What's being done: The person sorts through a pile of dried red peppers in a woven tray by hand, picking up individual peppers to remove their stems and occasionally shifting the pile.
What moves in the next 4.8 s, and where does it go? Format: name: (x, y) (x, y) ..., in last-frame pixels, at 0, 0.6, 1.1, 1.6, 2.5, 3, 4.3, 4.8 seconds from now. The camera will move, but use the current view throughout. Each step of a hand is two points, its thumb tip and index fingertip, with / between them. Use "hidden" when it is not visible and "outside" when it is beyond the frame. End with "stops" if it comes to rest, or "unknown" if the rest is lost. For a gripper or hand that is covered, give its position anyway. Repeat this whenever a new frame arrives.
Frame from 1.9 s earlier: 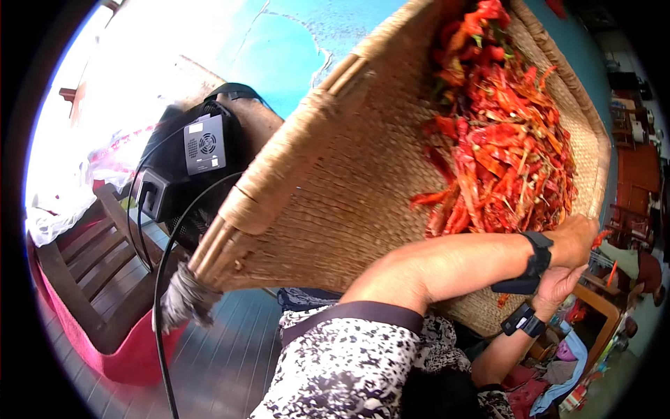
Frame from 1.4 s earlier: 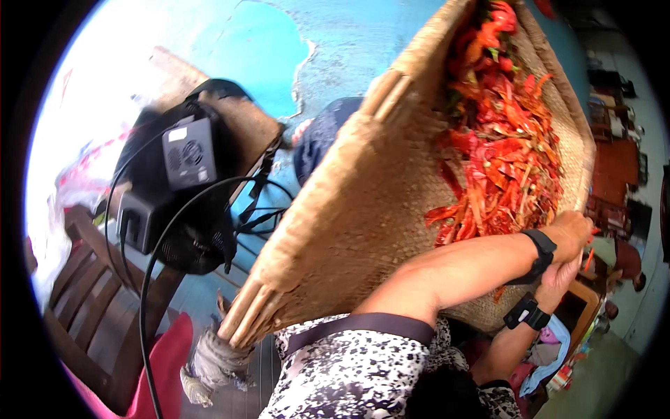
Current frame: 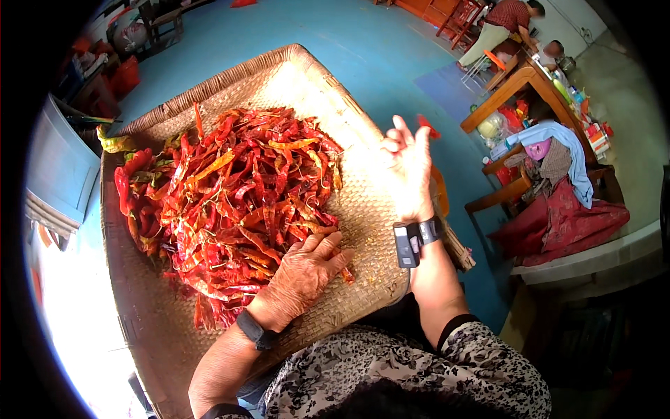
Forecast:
long dried red pepper: hidden hidden (312, 164) (284, 206) (269, 254) (382, 139) hidden hidden
left hand: (332, 264)/(344, 246) (260, 240)/(264, 238) (252, 257)/(257, 243) (260, 256)/(253, 230) (259, 254)/(255, 253) (263, 251)/(261, 244) (288, 219)/(282, 202) (280, 230)/(275, 211)
right hand: (426, 125)/(401, 116) (288, 198)/(277, 183) (328, 179)/(322, 163) (309, 208)/(307, 205) (280, 255)/(281, 244) (383, 145)/(367, 151) (364, 159)/(349, 156) (313, 215)/(315, 212)

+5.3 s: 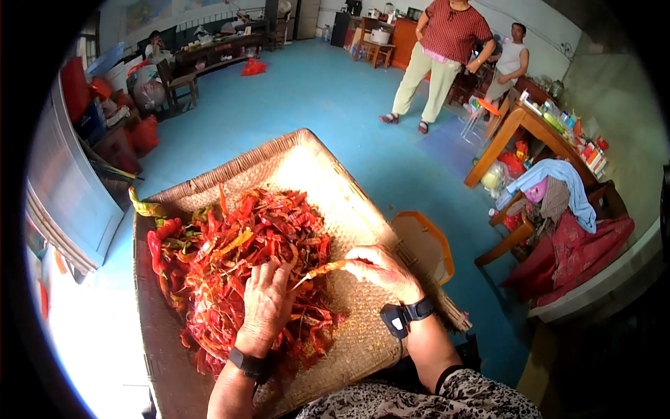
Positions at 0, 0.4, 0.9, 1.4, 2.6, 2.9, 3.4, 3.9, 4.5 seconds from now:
slender dried orange pepper: (327, 268) (350, 239) hidden hidden hidden hidden hidden hidden hidden
dried yellow-orange pepper: hidden hidden (312, 304) (304, 295) (280, 277) (299, 287) (291, 282) hidden hidden
dried dark red pepper: hidden hidden hidden hidden (304, 268) (334, 241) (385, 192) hidden hidden
left hand: (292, 286)/(288, 262) (292, 279)/(294, 268) (295, 301)/(303, 289) (307, 299)/(310, 283) (288, 280)/(282, 269) (302, 293)/(297, 282) (293, 290)/(294, 278) (177, 98)/(145, 69) (255, 292)/(256, 265)
right hand: (345, 262)/(347, 268) (369, 238)/(366, 251) (352, 239)/(344, 238) (303, 306)/(294, 295) (318, 277)/(321, 273) (310, 289)/(327, 288) (389, 215)/(372, 216) (359, 228)/(343, 227) (313, 282)/(308, 273)

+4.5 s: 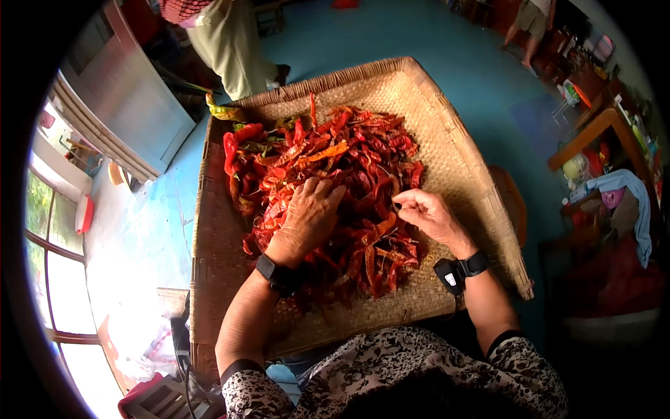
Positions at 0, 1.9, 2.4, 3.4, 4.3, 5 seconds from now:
dried red pepper: hidden (419, 181) (528, 163) hidden hidden hidden
left hand: (333, 209)/(342, 181) (368, 214)/(367, 202) (286, 15)/outside (357, 216)/(375, 212) (399, 222)/(395, 210) (380, 181)/(381, 165)
right hand: (399, 210)/(395, 201) (442, 179)/(436, 182) (526, 170)/(517, 162) (410, 196)/(409, 186) (512, 164)/(508, 149) (455, 176)/(449, 179)

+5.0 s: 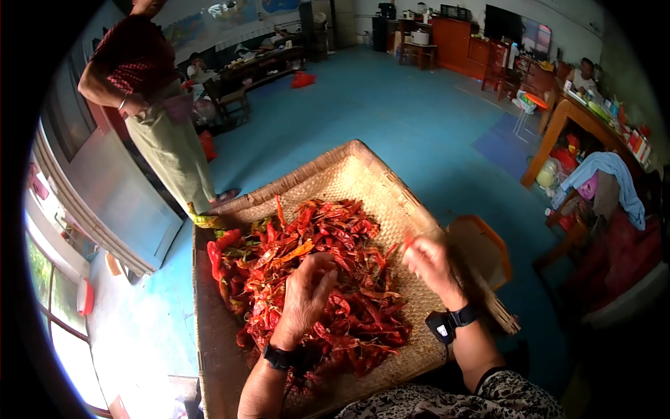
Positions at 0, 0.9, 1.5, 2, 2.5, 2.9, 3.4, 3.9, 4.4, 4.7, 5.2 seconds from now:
left hand: (339, 273)/(338, 258) (337, 307)/(343, 303) (343, 312)/(344, 302) outside/(405, 391) (393, 389)/(397, 385) (380, 395)/(389, 388) outside/(385, 398) (350, 321)/(358, 309) (355, 275)/(355, 268) (361, 269)/(364, 260) (379, 309)/(376, 302)
right hand: (410, 248)/(406, 252) (367, 308)/(362, 295) (363, 303)/(354, 295) (361, 297)/(349, 289) (363, 296)/(352, 289) (368, 293)/(356, 287) (362, 292)/(354, 278) (431, 219)/(433, 206) (379, 269)/(373, 252) (374, 275)/(378, 271) (434, 231)/(422, 223)

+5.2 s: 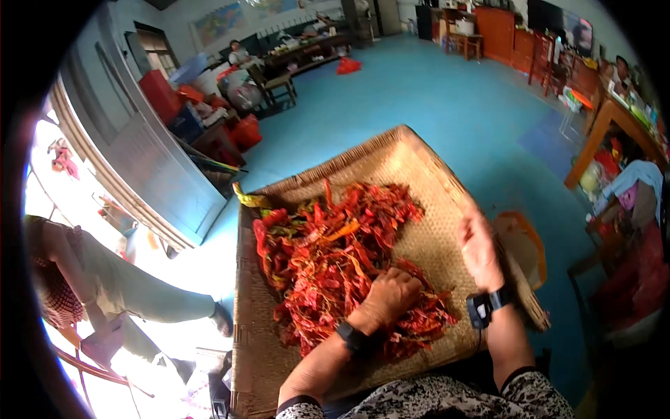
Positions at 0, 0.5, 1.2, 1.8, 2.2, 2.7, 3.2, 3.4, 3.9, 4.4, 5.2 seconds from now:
curved dried orange pepper: hidden hidden (381, 260) (401, 263) (431, 242) hidden hidden hidden hidden hidden hidden
dried red pepper: hidden hidden hidden hidden hidden hidden hidden hidden hidden (438, 275) (486, 213)
left hand: (415, 292)/(413, 284) (378, 259)/(377, 249) (375, 256)/(380, 256) (385, 258)/(389, 260) (379, 254)/(383, 255) (402, 279)/(397, 273) (404, 281)/(398, 262) (394, 282)/(396, 277) (389, 281)/(392, 274) (389, 277)/(389, 272) (392, 275)/(393, 269)
right hand: (476, 215)/(465, 207) (413, 273)/(405, 258) (495, 199)/(485, 198) (410, 267)/(415, 270) (445, 238)/(448, 247) (423, 254)/(418, 241) (433, 238)/(429, 241) (497, 195)/(484, 187) (411, 294)/(413, 283) (424, 263)/(425, 262) (492, 199)/(483, 190)

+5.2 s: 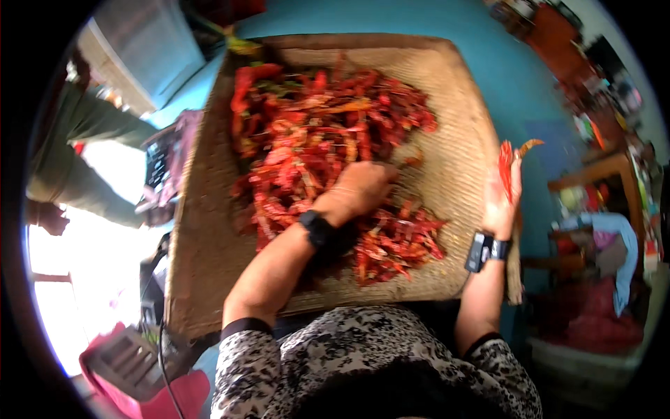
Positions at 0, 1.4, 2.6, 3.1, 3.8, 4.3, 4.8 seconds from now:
left hand: (389, 184)/(390, 178) (420, 161)/(416, 155) (379, 177)/(383, 172) (408, 174)/(407, 172) (402, 238)/(414, 212) (393, 198)/(389, 190) (376, 177)/(383, 173)
right hand: (520, 159)/(512, 146) (482, 160)/(474, 160) (518, 167)/(503, 149) (404, 190)/(406, 190) (456, 165)/(446, 159) (408, 210)/(411, 198) (478, 156)/(471, 160)

